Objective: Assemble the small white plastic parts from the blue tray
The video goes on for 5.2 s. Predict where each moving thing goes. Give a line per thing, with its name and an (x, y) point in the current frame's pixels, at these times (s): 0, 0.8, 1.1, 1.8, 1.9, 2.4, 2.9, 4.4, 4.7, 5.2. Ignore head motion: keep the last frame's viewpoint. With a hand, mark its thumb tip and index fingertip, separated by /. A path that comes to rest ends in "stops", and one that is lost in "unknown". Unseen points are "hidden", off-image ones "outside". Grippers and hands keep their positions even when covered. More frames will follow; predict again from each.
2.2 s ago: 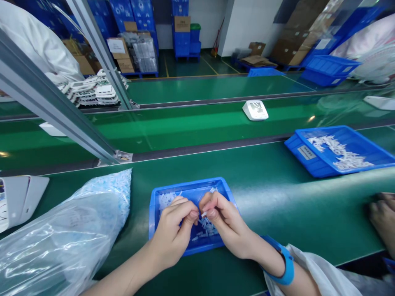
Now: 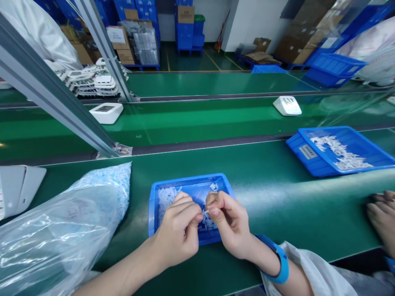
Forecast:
small white plastic pin: (205, 213) (203, 213) (203, 213) (201, 215) (199, 212) (202, 210) (200, 212) (311, 194) (311, 194) hidden
left hand: (198, 213)/(200, 230) (198, 213)/(198, 231) (197, 212)/(196, 231) (195, 212)/(196, 231) (195, 211)/(194, 231) (198, 210)/(200, 225) (195, 210)/(198, 229) (187, 201)/(190, 208) (191, 194)/(195, 198) (200, 194)/(197, 202)
right hand: (213, 206)/(216, 220) (208, 209)/(214, 222) (208, 210)/(214, 223) (204, 213)/(211, 226) (203, 212)/(210, 224) (207, 207)/(208, 217) (204, 209)/(210, 221) (215, 201)/(203, 205) (207, 193)/(197, 198) (203, 197)/(196, 199)

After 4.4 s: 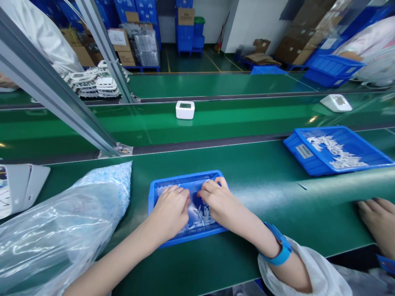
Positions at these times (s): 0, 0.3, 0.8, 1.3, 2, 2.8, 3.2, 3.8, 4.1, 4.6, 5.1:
small white plastic pin: hidden hidden (198, 193) (198, 194) (203, 202) (197, 202) (198, 198) (197, 203) stops
left hand: (186, 198)/(189, 205) (190, 191)/(193, 195) (198, 191)/(195, 199) (197, 208)/(199, 194) (202, 204)/(200, 216) (192, 203)/(196, 219) (191, 199)/(194, 212) (190, 205)/(196, 217) (194, 205)/(199, 214) (194, 202)/(201, 213) (193, 205)/(196, 219)
right hand: (213, 198)/(201, 202) (205, 190)/(195, 195) (200, 193)/(194, 195) (202, 194)/(200, 198) (206, 199)/(205, 209) (201, 201)/(203, 213) (199, 196)/(200, 204) (203, 201)/(201, 213) (199, 199)/(201, 213) (204, 198)/(203, 210) (198, 199)/(200, 213)

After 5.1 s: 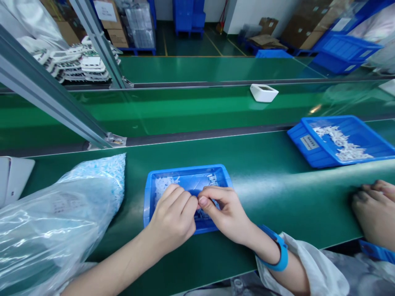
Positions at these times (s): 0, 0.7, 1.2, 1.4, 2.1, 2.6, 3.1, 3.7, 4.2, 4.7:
small white plastic pin: (197, 200) (198, 203) (199, 206) (204, 202) (271, 208) (271, 208) (271, 208) hidden hidden hidden
small white plastic pin: hidden hidden hidden hidden hidden (193, 190) (195, 195) (193, 198) (195, 198) (197, 204)
left hand: (191, 202)/(195, 217) (189, 203)/(199, 208) (190, 206)/(196, 222) (192, 205)/(204, 207) (182, 202)/(184, 210) (188, 186)/(192, 185) (192, 192)/(193, 201) (186, 195)/(190, 204) (193, 194)/(193, 204) (186, 204)/(194, 216)
right hand: (197, 196)/(199, 211) (200, 201)/(198, 204) (196, 203)/(204, 214) (205, 198)/(210, 205) (198, 206)/(198, 214) (198, 189)/(192, 193) (199, 191)/(199, 203) (205, 199)/(196, 211) (201, 198)/(200, 205) (202, 203)/(205, 217)

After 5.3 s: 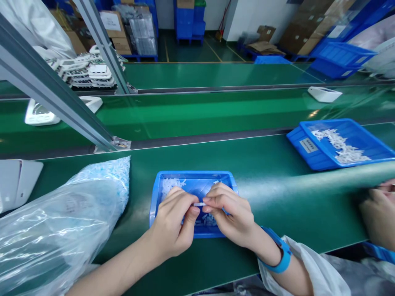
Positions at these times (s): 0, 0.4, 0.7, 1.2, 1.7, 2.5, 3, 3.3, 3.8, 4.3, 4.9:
small white plastic pin: (199, 204) (202, 209) (202, 210) (206, 203) (204, 206) (273, 161) hidden hidden hidden hidden hidden
left hand: (196, 207)/(203, 209) (193, 209)/(204, 217) (192, 210)/(203, 222) (194, 204)/(202, 212) (199, 205)/(203, 216) (167, 189)/(177, 180) (183, 214)/(183, 216) (180, 206)/(186, 213) (199, 190)/(201, 195) (192, 193)/(197, 200) (190, 195)/(195, 202)
right hand: (208, 204)/(204, 211) (208, 208)/(205, 217) (210, 209)/(208, 223) (207, 206)/(204, 211) (206, 201)/(207, 214) (206, 190)/(202, 193) (205, 196)/(192, 199) (193, 184)/(190, 189) (205, 185)/(207, 194) (203, 190)/(207, 200) (204, 196)/(204, 207)

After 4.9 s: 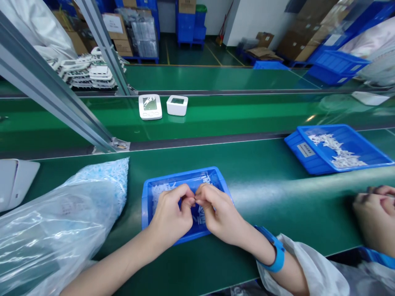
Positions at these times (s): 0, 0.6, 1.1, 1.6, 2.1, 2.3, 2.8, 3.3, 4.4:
small white plastic pin: (196, 199) (203, 201) (202, 204) (200, 206) (205, 208) (203, 208) (201, 206) (202, 210) (253, 184)
left hand: (188, 198)/(193, 205) (196, 199)/(198, 217) (196, 203)/(198, 220) (195, 204)/(194, 223) (201, 211)/(206, 219) (198, 207)/(203, 221) (195, 206)/(201, 223) (200, 209)/(205, 218) (174, 211)/(180, 222)
right hand: (202, 199)/(201, 210) (211, 199)/(208, 212) (207, 200)/(202, 218) (203, 202)/(200, 219) (213, 198)/(212, 219) (208, 199)/(208, 219) (202, 200)/(205, 220) (205, 204)/(203, 220) (207, 194)/(200, 198)

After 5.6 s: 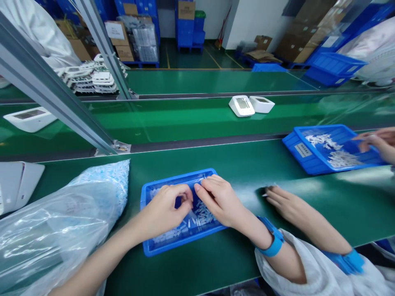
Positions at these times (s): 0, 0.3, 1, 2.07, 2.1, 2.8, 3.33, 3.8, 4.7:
small white plastic pin: hidden (191, 193) (202, 199) (195, 199) (195, 199) (192, 199) (199, 200) (195, 204) (196, 200)
left hand: (189, 198)/(193, 205) (198, 200)/(196, 207) (202, 194)/(201, 201) (199, 192)/(190, 209) (199, 191)/(189, 209) (194, 195)/(190, 211) (194, 202)/(194, 219) (189, 204)/(192, 220) (191, 203)/(198, 212)
right hand: (196, 187)/(204, 202) (195, 194)/(207, 210) (206, 189)/(205, 209) (198, 197)/(198, 210) (197, 197)/(198, 210) (191, 201)/(195, 211) (205, 198)/(204, 213) (198, 200)/(197, 215) (202, 195)/(201, 210)

